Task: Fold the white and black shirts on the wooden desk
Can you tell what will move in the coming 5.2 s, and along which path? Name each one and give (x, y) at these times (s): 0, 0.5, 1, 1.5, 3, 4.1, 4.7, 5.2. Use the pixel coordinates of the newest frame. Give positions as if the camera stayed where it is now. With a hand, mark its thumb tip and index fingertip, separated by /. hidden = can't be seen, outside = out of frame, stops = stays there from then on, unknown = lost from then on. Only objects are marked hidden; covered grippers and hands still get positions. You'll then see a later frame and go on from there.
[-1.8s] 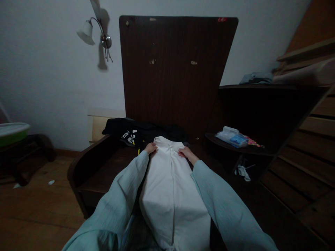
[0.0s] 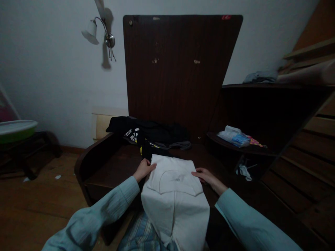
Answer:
white shirt: (175, 199) (175, 199) (177, 178) (170, 173) (168, 167) stops
left hand: (156, 165)/(150, 166) (156, 168)/(156, 165) (159, 134)/(159, 131) (160, 159)/(161, 150) (172, 196)/(171, 199) (160, 210)/(167, 204) (163, 206)/(169, 207) (163, 203)/(172, 199)
right hand: (191, 174)/(194, 173) (191, 173)/(192, 171) (190, 138)/(191, 136) (183, 155)/(182, 153) (170, 173)/(170, 175) (166, 174)/(167, 176) (167, 173)/(169, 176) (171, 176)/(172, 174)

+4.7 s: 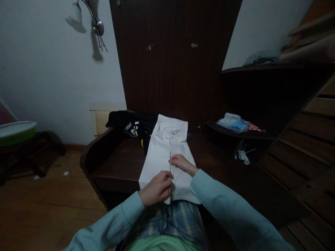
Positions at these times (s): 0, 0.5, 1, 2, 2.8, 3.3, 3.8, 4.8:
white shirt: (168, 157) (168, 157) (171, 160) (172, 152) (171, 151) (171, 150) (172, 150) (171, 155)
left hand: (166, 191)/(172, 191) (166, 189)/(174, 184) (141, 188)/(151, 179) (154, 144)/(153, 150) (153, 149)/(151, 144) (155, 140)/(155, 139) (159, 140)/(159, 140) (156, 149)/(157, 145)
right hand: (169, 162)/(171, 164) (172, 164)/(174, 163) (203, 198)/(192, 187) (193, 150)/(191, 153) (191, 154)/(191, 150) (189, 143)/(189, 143) (183, 140)/(183, 141) (191, 150)/(189, 149)

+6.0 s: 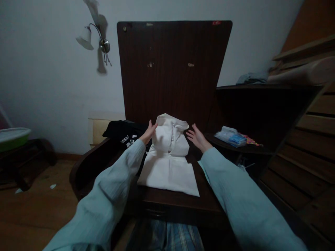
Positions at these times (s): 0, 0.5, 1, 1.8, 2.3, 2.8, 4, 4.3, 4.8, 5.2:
white shirt: (169, 157) (168, 158) (170, 181) (171, 186) (171, 187) (171, 174) stops
left hand: (160, 130)/(157, 125) (144, 189)/(151, 181) (146, 199)/(150, 201) (151, 181)/(151, 174) (149, 177)/(149, 174) (152, 154)/(154, 150) (144, 189)/(147, 182) (144, 189)/(146, 189) (159, 174)/(161, 172) (164, 176)/(164, 169)
right hand: (190, 129)/(186, 131) (189, 196)/(184, 186) (199, 206)/(197, 211) (196, 193)/(195, 186) (200, 190)/(201, 192) (194, 161)/(195, 159) (200, 204)/(197, 194) (201, 206)/(196, 200) (195, 185)/(193, 183) (188, 180)/(185, 180)

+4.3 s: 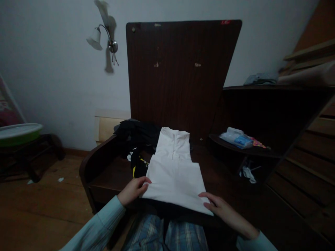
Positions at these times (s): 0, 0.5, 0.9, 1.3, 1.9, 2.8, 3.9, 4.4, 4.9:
white shirt: (175, 172) (176, 172) (176, 172) (176, 172) (174, 172) (175, 174) (175, 182) (175, 184) (175, 186)
left hand: (149, 184)/(150, 185) (163, 170)/(165, 169) (168, 173)/(168, 166) (167, 173)/(167, 166) (161, 153)/(161, 155) (167, 142)/(168, 143) (164, 157)/(168, 160) (154, 174)/(155, 175) (148, 174)/(152, 180)
right hand: (204, 203)/(199, 198) (199, 183)/(197, 181) (191, 178)/(188, 178) (190, 177)/(187, 179) (191, 177)/(187, 178) (190, 176)/(186, 178) (200, 165)/(193, 159) (205, 188)/(201, 186) (202, 194)/(200, 193)

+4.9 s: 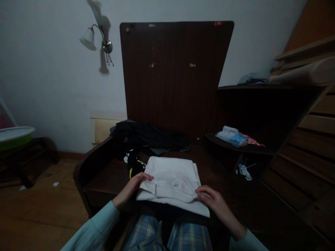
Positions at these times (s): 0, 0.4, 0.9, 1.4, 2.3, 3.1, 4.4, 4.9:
white shirt: (172, 185) (173, 183) (172, 183) (172, 184) (171, 183) (172, 183) (172, 181) (177, 178)
left hand: (145, 175)/(149, 181) (151, 182)/(153, 178) (151, 181)/(150, 180) (144, 164)/(147, 163) (152, 154)/(153, 153) (150, 157)/(152, 156) (150, 155)/(152, 155) (145, 154)/(148, 153)
right hand: (198, 192)/(197, 191) (197, 181)/(195, 180) (194, 188)/(192, 185) (197, 184)/(200, 188) (190, 162)/(191, 161) (192, 163)/(189, 161) (192, 156)/(190, 159) (190, 160)/(193, 159)

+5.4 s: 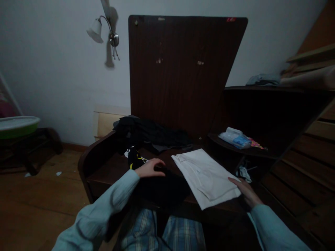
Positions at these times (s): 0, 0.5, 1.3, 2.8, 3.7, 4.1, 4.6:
white shirt: (191, 176) (204, 176) (181, 179) (184, 175) stops
black shirt with white and yellow print: (154, 180) (135, 153) (129, 156) stops
left hand: (162, 174)/(164, 166) (145, 160)/(146, 156) (168, 191)/(166, 193) (161, 186)/(159, 183) (161, 186)/(160, 189) (156, 176)/(154, 178) (153, 182)/(152, 185)

